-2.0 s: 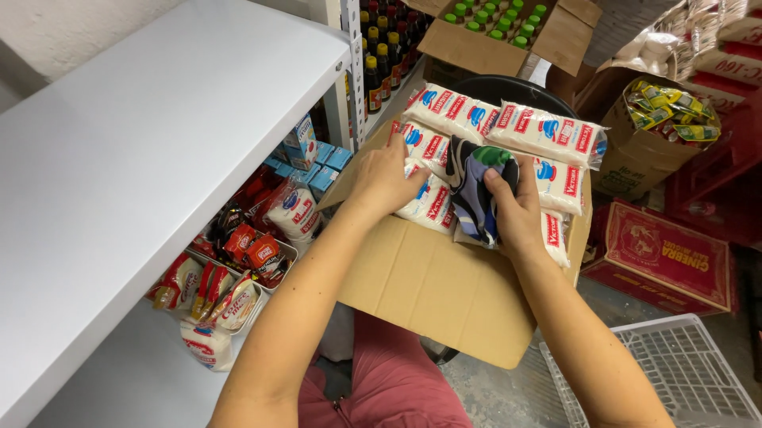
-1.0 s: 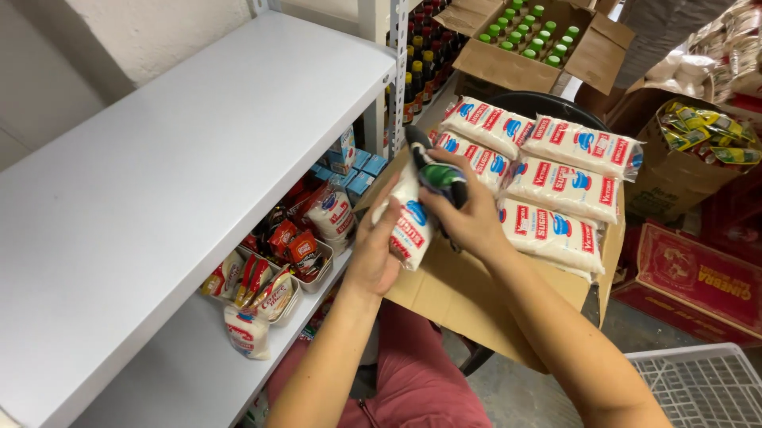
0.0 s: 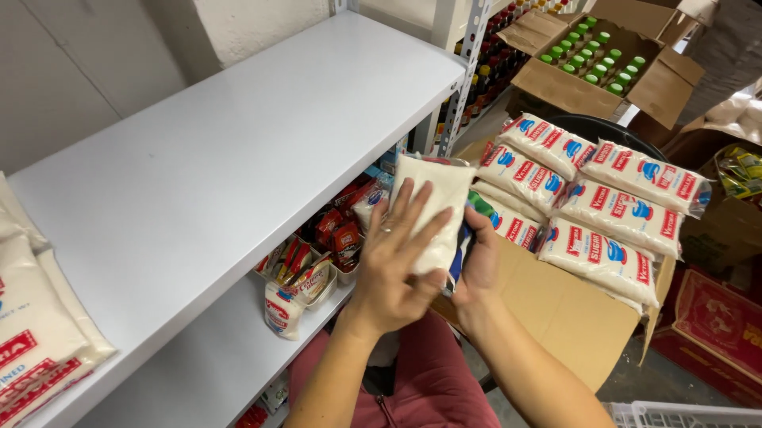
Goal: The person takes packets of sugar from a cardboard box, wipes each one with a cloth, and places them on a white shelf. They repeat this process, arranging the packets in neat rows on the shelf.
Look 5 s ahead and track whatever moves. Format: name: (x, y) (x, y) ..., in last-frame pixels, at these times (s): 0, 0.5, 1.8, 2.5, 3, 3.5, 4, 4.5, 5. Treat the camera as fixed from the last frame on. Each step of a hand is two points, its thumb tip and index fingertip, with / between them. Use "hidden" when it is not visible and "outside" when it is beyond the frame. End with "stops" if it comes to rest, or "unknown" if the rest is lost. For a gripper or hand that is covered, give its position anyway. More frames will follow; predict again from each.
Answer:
dark patterned cloth: (468, 238) (445, 241) (449, 213) (510, 209) stops
Victoria sugar packet: (429, 216) (383, 249) (389, 252) (352, 261) (387, 245) (338, 282) (270, 303) outside outside
left hand: (439, 266)/(439, 204) (323, 249)/(375, 218) (331, 238)/(380, 218) (315, 250)/(362, 225) (336, 252)/(366, 241) (343, 277)/(335, 237) (251, 318)/(242, 275) outside outside
right hand: (469, 210)/(439, 191) (457, 215)/(419, 197) (477, 239)/(450, 213) (386, 277)/(349, 258) (397, 197)/(382, 214) (398, 186)/(383, 196) (289, 207)/(285, 226) outside outside

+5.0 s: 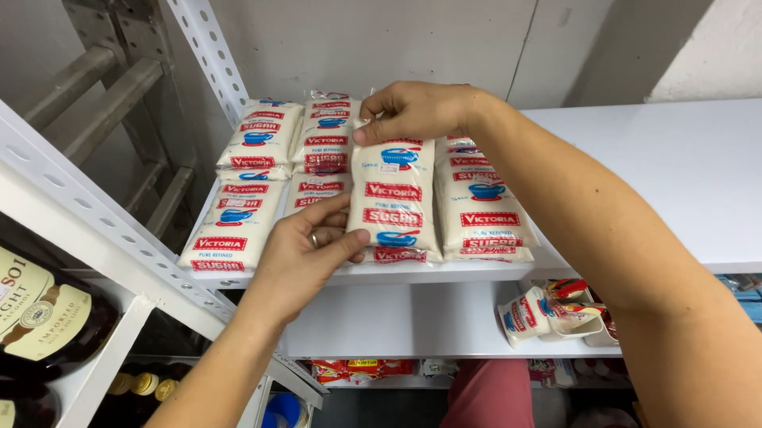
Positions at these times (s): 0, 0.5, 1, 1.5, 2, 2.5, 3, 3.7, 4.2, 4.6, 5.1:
Victoria sugar packet: (394, 190) (395, 199) (392, 202) (390, 203) (393, 204) (397, 203) (412, 195) hidden hidden hidden hidden
left hand: (363, 235)/(359, 196) (351, 239)/(357, 224) (346, 242)/(351, 229) (340, 246)/(344, 240) (370, 255)/(371, 220) (361, 250)/(372, 228) (440, 254)/(442, 211) outside outside outside outside
right hand: (356, 142)/(371, 144) (359, 159)/(376, 152) (375, 127)/(380, 105) (374, 173)/(384, 166) (373, 163)/(372, 155) (372, 169)/(371, 160) (502, 159)/(490, 140) outside outside outside outside

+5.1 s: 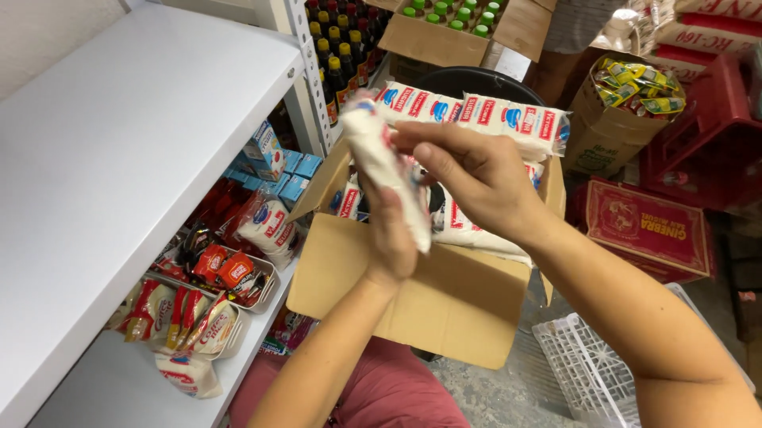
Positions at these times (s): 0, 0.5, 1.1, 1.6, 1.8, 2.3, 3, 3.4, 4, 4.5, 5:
dark patterned cloth: (433, 200) (368, 185) (254, 267) (286, 247) (316, 232) (310, 210) (236, 226) (361, 202) (355, 302) stops
Victoria sugar packet: (387, 172) (300, 236) (254, 253) (240, 267) (236, 244) (253, 269) (278, 289) (238, 322) (211, 311) outside hidden
left hand: (383, 199)/(372, 142) (238, 243)/(288, 196) (228, 274)/(267, 227) (209, 286)/(212, 216) (263, 297)/(227, 211) (188, 282)/(243, 227) (227, 285)/(270, 247) (190, 301)/(243, 245) (144, 372)/(112, 298) outside unknown
right hand: (422, 154)/(403, 128) (388, 211)/(377, 190) (270, 335)/(228, 262) (276, 243)/(273, 199) (284, 236)/(285, 199) (274, 225)/(283, 197) (252, 239)/(218, 181) (356, 209)/(355, 162) (237, 245)/(228, 213) outside unknown

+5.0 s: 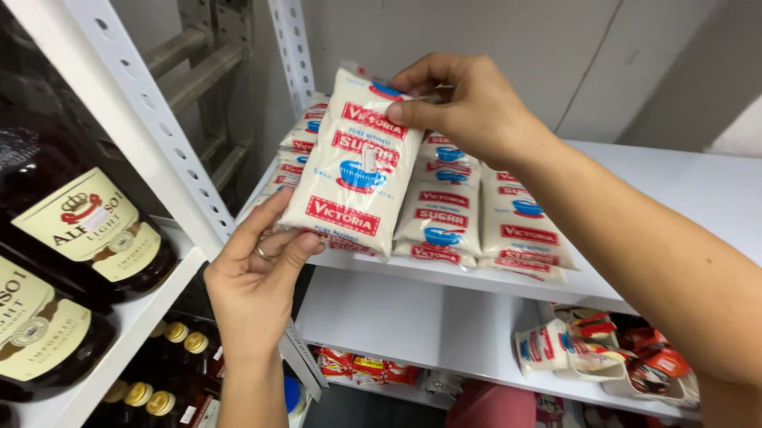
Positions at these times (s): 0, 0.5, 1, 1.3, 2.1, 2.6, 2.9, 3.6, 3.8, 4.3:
Victoria sugar packet: (442, 210) (442, 210) (442, 210) (442, 210) (434, 210) (433, 214) (447, 212) (517, 213) hidden hidden
Victoria sugar packet: (355, 163) (362, 194) (357, 197) (357, 199) (354, 198) (362, 197) (362, 197) hidden hidden hidden
left hand: (317, 237)/(290, 194) (322, 232)/(309, 206) (322, 234)/(312, 211) (326, 238)/(313, 213) (326, 242)/(306, 209) (344, 257)/(334, 222) (426, 270)/(431, 240) outside outside outside
right hand: (395, 112)/(399, 89) (375, 152)/(377, 138) (356, 174)/(360, 161) (361, 177)/(360, 161) (424, 207)/(416, 190) (422, 212)/(413, 194) (442, 216)/(430, 192) outside outside outside

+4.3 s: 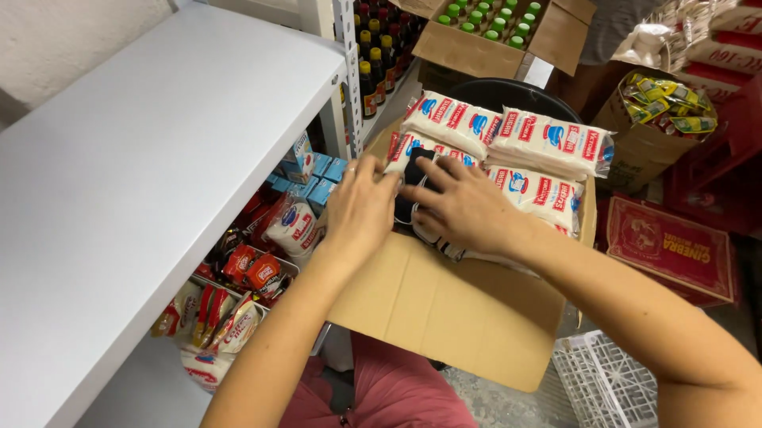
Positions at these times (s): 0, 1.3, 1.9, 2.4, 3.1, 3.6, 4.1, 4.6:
dark patterned cloth: (419, 196) (436, 177) (479, 158) (408, 197) (483, 191) (477, 181) (441, 173) (366, 249)
Victoria sugar packet: (452, 121) (454, 123) (393, 156) (409, 139) (448, 154) (407, 171) (399, 203) (372, 177)
left hand: (393, 192)/(396, 179) (440, 110)/(426, 103) (385, 166)/(383, 135) (362, 143)/(402, 132) (482, 239)/(474, 152) (353, 180)/(406, 153) (353, 183)/(404, 154) (323, 179)/(369, 154)
right hand: (416, 218)/(406, 187) (423, 215)/(393, 193) (487, 172)/(486, 115) (400, 222)/(403, 159) (507, 141)/(477, 137) (510, 144)/(482, 124) (416, 175)/(419, 124) (370, 292)/(341, 244)

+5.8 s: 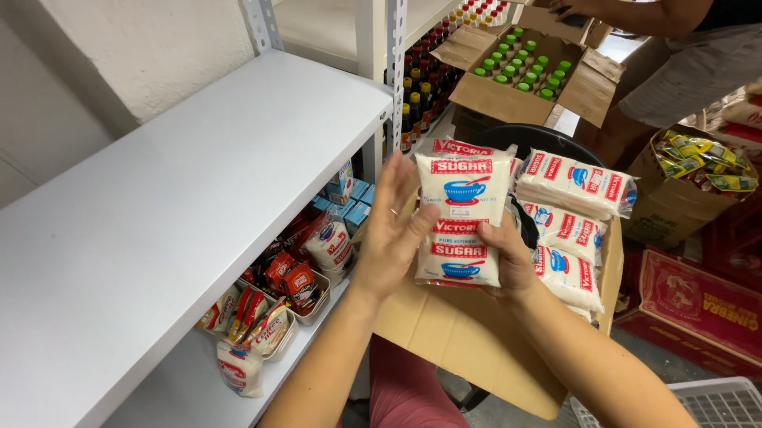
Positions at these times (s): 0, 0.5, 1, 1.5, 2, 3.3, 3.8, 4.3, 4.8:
Victoria sugar packet: (462, 216) (436, 232) (314, 286) outside hidden hidden hidden hidden hidden
left hand: (428, 211)/(403, 154) (424, 269)/(425, 229) (272, 326)/(271, 261) outside unknown
right hand: (484, 226)/(460, 191) (484, 198)/(461, 169) (348, 261)/(334, 227) outside unknown

